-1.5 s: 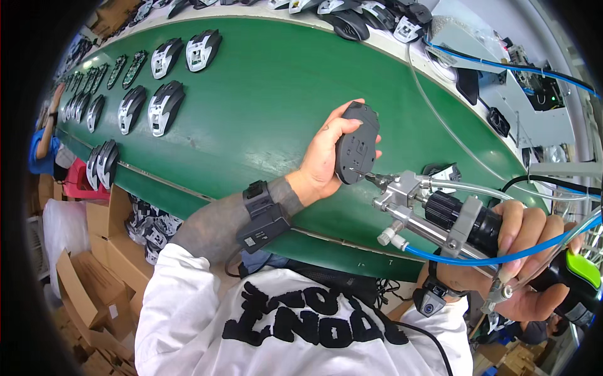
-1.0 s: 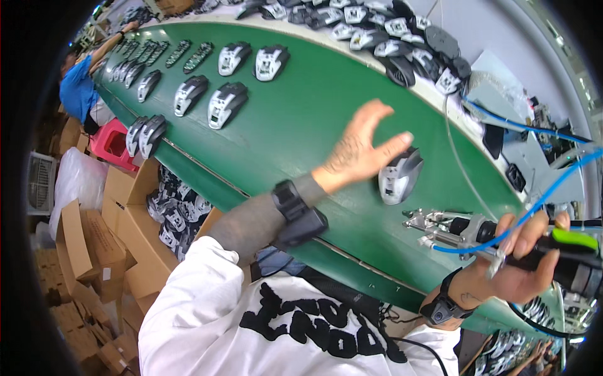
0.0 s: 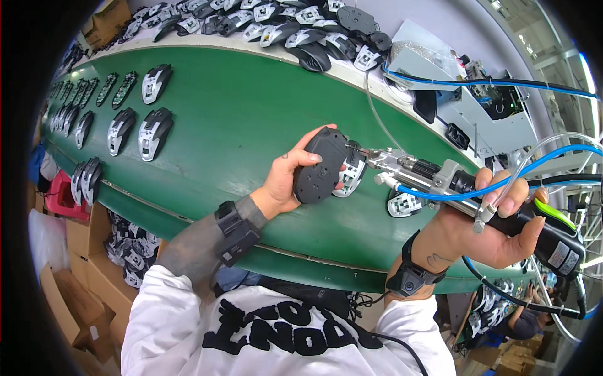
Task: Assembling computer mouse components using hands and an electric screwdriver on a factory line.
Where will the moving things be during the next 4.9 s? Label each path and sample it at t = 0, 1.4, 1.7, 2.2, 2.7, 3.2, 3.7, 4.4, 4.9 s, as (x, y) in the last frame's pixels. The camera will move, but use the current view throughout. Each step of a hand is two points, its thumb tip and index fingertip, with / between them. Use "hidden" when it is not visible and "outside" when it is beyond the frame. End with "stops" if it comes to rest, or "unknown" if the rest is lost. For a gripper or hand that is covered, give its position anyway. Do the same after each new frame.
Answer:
electric screwdriver with green lever: (476, 195) (466, 185) (465, 182) (444, 212) (441, 213) (444, 230) (439, 209) (499, 229) (488, 234)
black and silver mouse: (320, 165) (320, 171) (319, 172) (302, 154) (306, 156) (313, 159) (330, 148) (336, 173) (336, 173)
black and silver mouse: (121, 131) (121, 131) (121, 131) (121, 131) (121, 131) (121, 131) (121, 131) (121, 131) (136, 81)
left hand: (314, 158)/(334, 128) (317, 170)/(335, 134) (319, 165)/(335, 133) (299, 142)/(310, 114) (303, 144)/(314, 115) (313, 140)/(320, 124) (339, 161)/(337, 126) (305, 161)/(296, 120) (151, 80)/(135, 68)
right hand: (541, 230)/(542, 194) (539, 220)/(542, 176) (539, 223)/(533, 182) (531, 252)/(533, 188) (529, 256)/(532, 190) (532, 287)/(542, 213) (523, 239)/(522, 181) (530, 225)/(529, 193) (521, 243)/(521, 212)

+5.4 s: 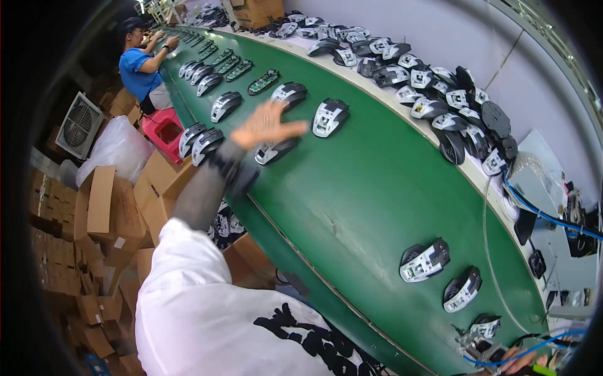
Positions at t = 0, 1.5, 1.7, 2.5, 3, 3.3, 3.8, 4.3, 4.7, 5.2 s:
electric screwdriver with green lever: (514, 359) (523, 351) (528, 353) (522, 322) (524, 328) (522, 329) (521, 327) (497, 333) (492, 332) (499, 344)
black and silver mouse: (330, 118) (415, 260) (440, 278) (429, 271) (430, 269) (429, 271) (429, 270) (422, 240) stops
left hand: (297, 133)/(287, 103) (413, 256)/(433, 226) (441, 237)/(455, 231) (435, 242)/(451, 235) (434, 237)/(448, 231) (433, 241)/(446, 238) (439, 250)/(452, 242) (428, 207)/(443, 200) (428, 208)/(439, 200) (427, 206)/(439, 203)
right hand: outside/(540, 358) (546, 372)/(563, 341) unknown

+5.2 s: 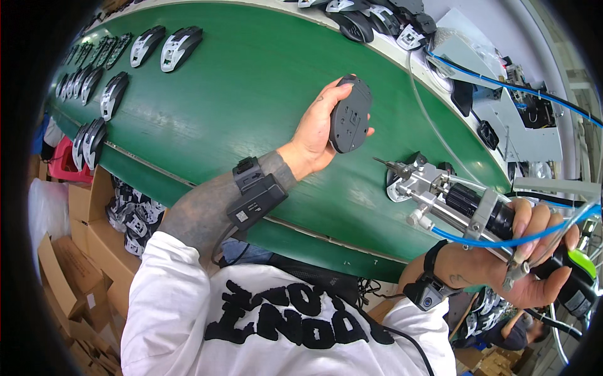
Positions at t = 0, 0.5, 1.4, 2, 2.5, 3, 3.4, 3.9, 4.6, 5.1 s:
electric screwdriver with green lever: (499, 221) (493, 231) (485, 226) (527, 269) (531, 261) (527, 226) (512, 204) (509, 201) (505, 201) (505, 210)
black and silver mouse: (351, 114) (355, 124) (365, 133) (402, 174) stops
black and silver mouse: hidden hidden hidden (408, 0) outside (360, 134) (363, 157) (352, 151) (359, 164) (346, 136)
left hand: (344, 85)/(358, 82) (352, 95)/(364, 93) (363, 110)/(372, 106) (401, 21)/(413, 1) (413, 1)/outside (372, 126)/(369, 109) (374, 161)/(371, 121) (362, 153)/(357, 120) (367, 164)/(376, 128) (353, 118)/(356, 108)
right hand: (560, 281)/(571, 236) (559, 300)/(571, 247) (548, 293)/(566, 231) (534, 286)/(538, 261) (538, 277)/(542, 253) (567, 262)/(578, 229) (559, 231)/(565, 199) (561, 234)/(568, 196) (559, 252)/(565, 212) (565, 268)/(571, 232)

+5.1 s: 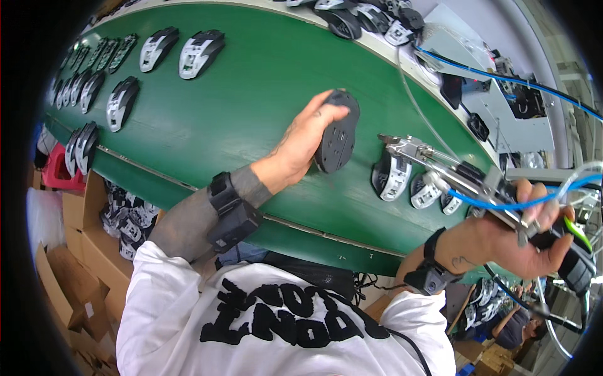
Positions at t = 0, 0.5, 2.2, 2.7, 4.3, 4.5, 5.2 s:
electric screwdriver with green lever: (499, 196) (477, 204) (474, 209) (517, 209) (510, 193) (510, 195) (494, 209)
black and silver mouse: (201, 54) (201, 54) (201, 54) (297, 93) (365, 154) (362, 155) (334, 112)
black and silver mouse: (337, 131) (330, 116) (357, 139) (398, 167) stops
left hand: (343, 112)/(346, 103) (319, 82)/(341, 83) (356, 116)/(347, 101) (306, 112)/(309, 84) (363, 140)/(376, 120) (362, 139)/(375, 121) (327, 93)/(341, 73)
right hand: (563, 250)/(567, 214) (549, 264)/(562, 205) (549, 257)/(556, 201) (570, 247)/(574, 207) (567, 245)/(572, 209) (568, 247)/(572, 213) (566, 271)/(574, 217)

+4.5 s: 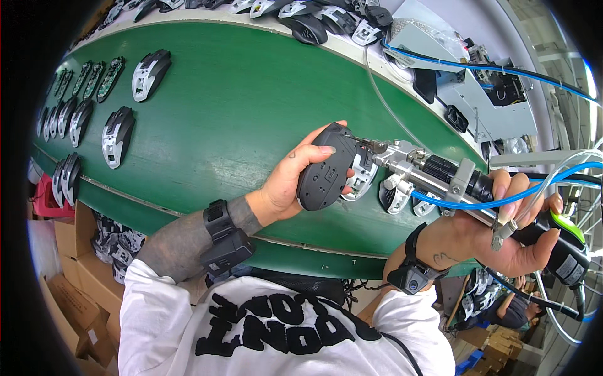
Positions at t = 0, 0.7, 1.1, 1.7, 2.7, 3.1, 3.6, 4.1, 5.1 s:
electric screwdriver with green lever: (485, 193) (467, 209) (456, 214) (471, 212) (528, 270) (517, 165) (536, 19) hidden hidden
black and silver mouse: (325, 167) (296, 127) (296, 131) (311, 137) (305, 132) (327, 140) (365, 156) stops
thin metal rod tool: hidden hidden hidden hidden hidden hidden (463, 114) (525, 138) (544, 117)
left hand: (328, 149)/(344, 127) (291, 106)/(306, 83) (289, 110)/(307, 81) (308, 118)/(317, 96) (309, 142)/(319, 112) (473, 281)/(503, 286) (450, 63)/(477, 60) (436, 36)/(452, 27) (410, 25)/(437, 16)
right hand: (554, 241)/(557, 205) (551, 268)/(558, 211) (542, 271)/(554, 208) (552, 272)/(564, 206) (523, 264)/(531, 237) (441, 219)/(462, 194) (466, 115)/(451, 121) (528, 168)/(528, 157) (549, 132)/(549, 130)

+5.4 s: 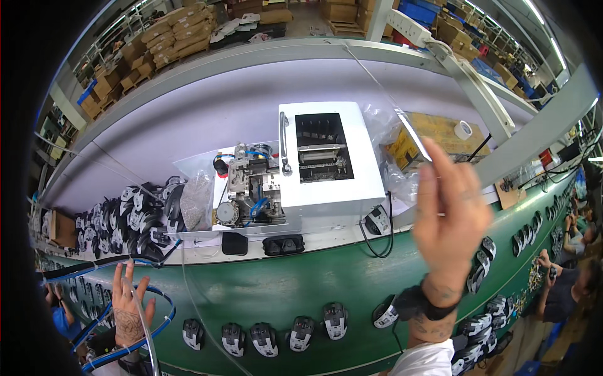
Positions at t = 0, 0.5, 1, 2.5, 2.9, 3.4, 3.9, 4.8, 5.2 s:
electric screwdriver with green lever: (104, 350) (105, 340) (93, 326) outside outside outside outside outside outside
left hand: (145, 304)/(142, 280) (139, 304)/(133, 292) (139, 285)/(134, 271) outside (216, 368)/(216, 366) (204, 343)/(211, 343) (213, 356)/(220, 355) (223, 356)/(228, 355) (169, 361)/(164, 350)
right hand: (426, 172)/(428, 149) (411, 184)/(410, 166) (290, 302)/(295, 304) outside outside outside outside outside outside/(240, 371)

